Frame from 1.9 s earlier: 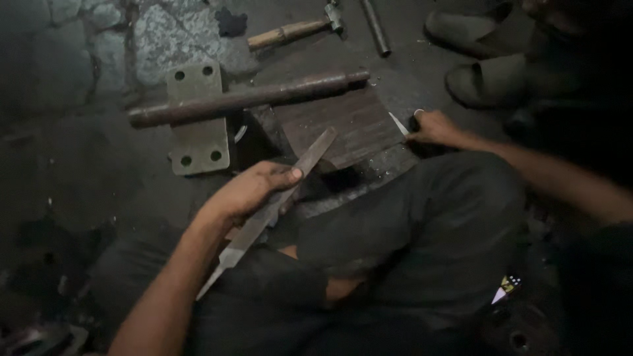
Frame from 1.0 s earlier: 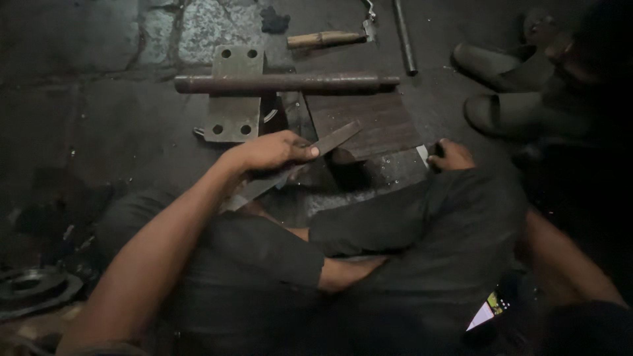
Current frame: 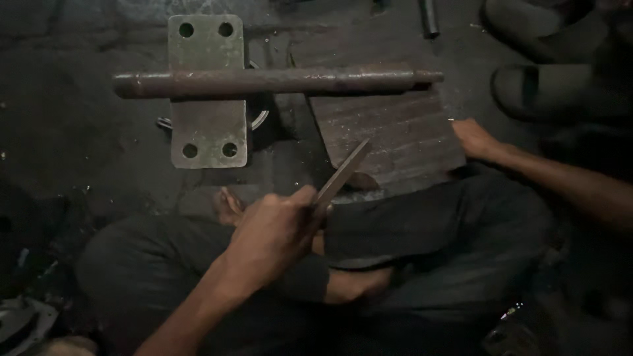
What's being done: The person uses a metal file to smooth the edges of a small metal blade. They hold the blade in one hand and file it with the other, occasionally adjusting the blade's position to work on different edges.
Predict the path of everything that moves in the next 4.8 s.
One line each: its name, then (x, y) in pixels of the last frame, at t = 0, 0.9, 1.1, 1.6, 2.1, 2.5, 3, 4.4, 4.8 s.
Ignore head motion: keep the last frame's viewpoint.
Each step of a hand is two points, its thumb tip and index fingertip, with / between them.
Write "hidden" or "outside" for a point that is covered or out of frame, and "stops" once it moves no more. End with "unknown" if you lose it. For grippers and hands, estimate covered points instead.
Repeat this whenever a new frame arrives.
large flat metal file: (310, 213) (258, 242) (258, 237) (267, 214) (277, 200) stops
small thin dark metal blade: hidden hidden (473, 138) (398, 176) (394, 181) (397, 184) (393, 175) (398, 177) (395, 180)
left hand: (324, 213)/(310, 219) (301, 215)/(294, 204) (304, 209)/(299, 202) (307, 186)/(307, 194) (308, 188)/(309, 190) (303, 186)/(299, 195) (307, 186)/(293, 213) (310, 185)/(303, 194) (308, 187)/(293, 216)
right hand: (439, 138)/(438, 130) (548, 100)/(552, 76) (498, 168)/(498, 119) (420, 202)/(396, 161) (420, 200)/(398, 179) (437, 194)/(404, 183) (440, 191)/(393, 170) (432, 194)/(401, 173) (427, 200)/(396, 172)

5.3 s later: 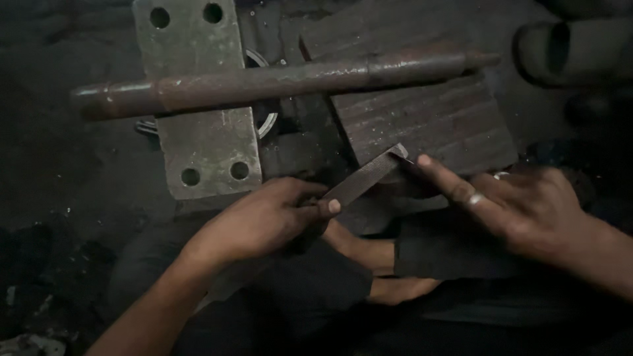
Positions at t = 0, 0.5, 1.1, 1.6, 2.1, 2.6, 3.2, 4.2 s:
small thin dark metal blade: (422, 172) (432, 181) (428, 170) (418, 161) (435, 177) (433, 174) (418, 169) (408, 168)
left hand: (347, 200)/(329, 207) (339, 206)/(321, 224) (340, 207)/(327, 201) (340, 205)/(332, 194) (342, 204)/(332, 206) (341, 203)/(328, 215) stops
right hand: (475, 190)/(431, 170) (479, 196)/(430, 183) (450, 198)/(429, 155) (446, 197)/(434, 149) (452, 208)/(439, 160) (452, 219)/(437, 157) (480, 200)/(421, 166) (473, 202)/(418, 160)

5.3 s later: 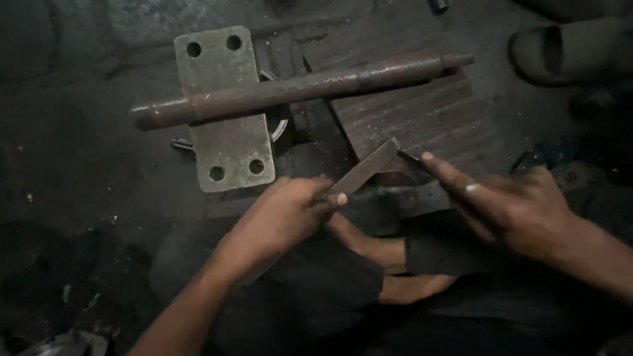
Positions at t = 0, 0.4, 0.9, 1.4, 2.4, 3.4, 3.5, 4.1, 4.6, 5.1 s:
large flat metal file: (315, 214) (316, 219) (306, 231) (311, 214) (319, 218) stops
small thin dark metal blade: (429, 170) (471, 182) (412, 207) (343, 274) (369, 213) (386, 192) (383, 191) (387, 190) (365, 194) (375, 197)
left hand: (346, 198)/(332, 203) (328, 208)/(324, 207) (339, 206)/(333, 200) (333, 198)/(333, 190) (330, 220)/(331, 206) (330, 213)/(336, 199) (332, 215)/(338, 202) (333, 211)/(334, 189) (333, 216)/(333, 191) (331, 215)/(330, 194)
right hand: (464, 202)/(437, 159) (488, 203)/(485, 171) (434, 233)/(423, 200) (373, 287)/(336, 270) (390, 242)/(370, 212) (454, 202)/(395, 195) (449, 204)/(393, 193) (446, 211)/(397, 195) (429, 210)/(371, 196) (420, 209)/(365, 195)

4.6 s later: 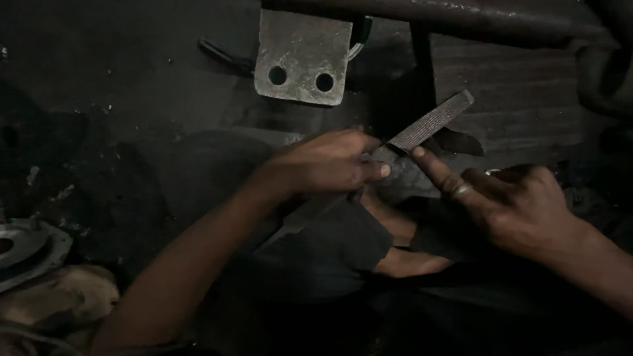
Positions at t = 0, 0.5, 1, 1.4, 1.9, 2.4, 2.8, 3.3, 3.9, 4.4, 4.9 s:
large flat metal file: (363, 170) (362, 171) (362, 167) (371, 173) (377, 179) stops
small thin dark metal blade: (416, 161) (426, 167) (411, 164) (432, 183) (441, 183) (436, 183) (440, 184) (439, 181) stops
left hand: (390, 172)/(377, 152) (383, 172)/(374, 153) (387, 172)/(368, 163) (379, 181)/(371, 170) (377, 173)/(371, 176) (375, 176)/(372, 179) (375, 177)/(371, 179) (377, 177)/(372, 177) (375, 176)/(371, 181) (376, 175)/(372, 180) (374, 181)/(374, 180)
right hand: (477, 193)/(429, 163) (466, 190)/(422, 161) (470, 190)/(420, 164) (470, 207)/(433, 174) (474, 211)/(449, 181) (469, 210)/(442, 182) (470, 209)/(449, 180) (459, 208)/(447, 178) (465, 201)/(445, 176) stops

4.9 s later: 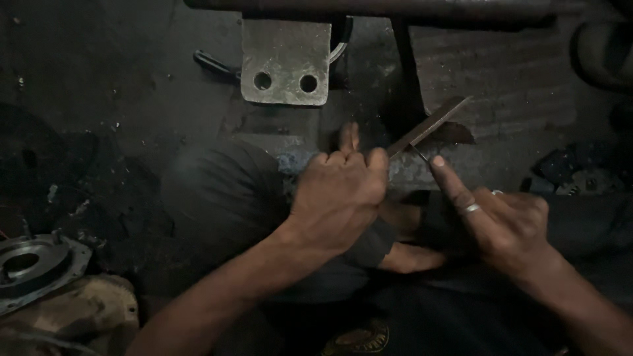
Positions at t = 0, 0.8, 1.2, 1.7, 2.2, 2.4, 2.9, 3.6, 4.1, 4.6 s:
small thin dark metal blade: (432, 169) (432, 168) (424, 161) (433, 171) (422, 160) (428, 171) (419, 156) (450, 187) (454, 181) (446, 183)
left hand: (367, 177)/(367, 177) (367, 173)/(365, 175) (367, 179)/(366, 176) (368, 175)/(365, 177) (362, 180)/(361, 176) (365, 173)/(363, 175) (364, 175)/(361, 177) (362, 181)/(364, 178) (372, 166)/(368, 142) (368, 179)/(364, 150)
right hand: (464, 187)/(437, 165) (464, 188)/(437, 163) (464, 185)/(434, 162) (461, 184)/(434, 157) (456, 186)/(431, 160) (459, 185)/(431, 159) (445, 187)/(427, 155) (467, 203)/(470, 172) (470, 203)/(487, 195) (465, 212)/(465, 182)

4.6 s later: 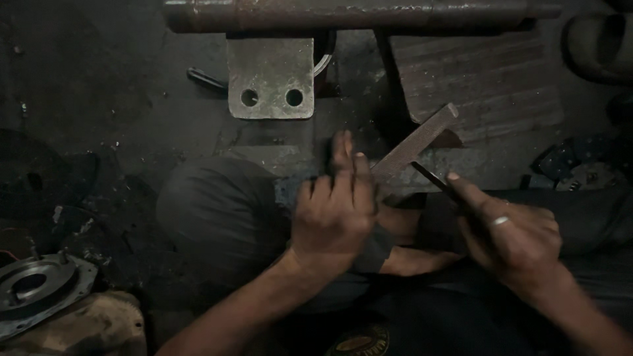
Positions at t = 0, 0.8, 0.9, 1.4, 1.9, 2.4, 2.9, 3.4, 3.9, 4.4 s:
large flat metal file: (363, 186) (364, 186) (362, 185) (362, 188) (362, 186) (360, 187) (364, 188) (364, 187) (362, 189) (350, 195)
small thin dark metal blade: (442, 185) (429, 180) (415, 176) (429, 176) (419, 172) (419, 175) (416, 175) (411, 176) (424, 178) (462, 168)
left hand: (362, 185)/(356, 157) (359, 179)/(355, 186) (362, 182)/(356, 189) (358, 181)/(355, 191) (364, 178)/(356, 188) (360, 179)/(352, 186) (364, 182)/(354, 186) (376, 185)/(359, 174) (359, 193)/(359, 181) (348, 198)/(359, 171)
right hand: (463, 213)/(460, 183) (463, 200)/(436, 178) (463, 201)/(435, 180) (477, 193)/(435, 170) (476, 195)/(432, 168) (464, 197)/(431, 173) (463, 188)/(430, 170) (461, 193)/(427, 171) (467, 203)/(438, 181) (499, 219)/(477, 163)

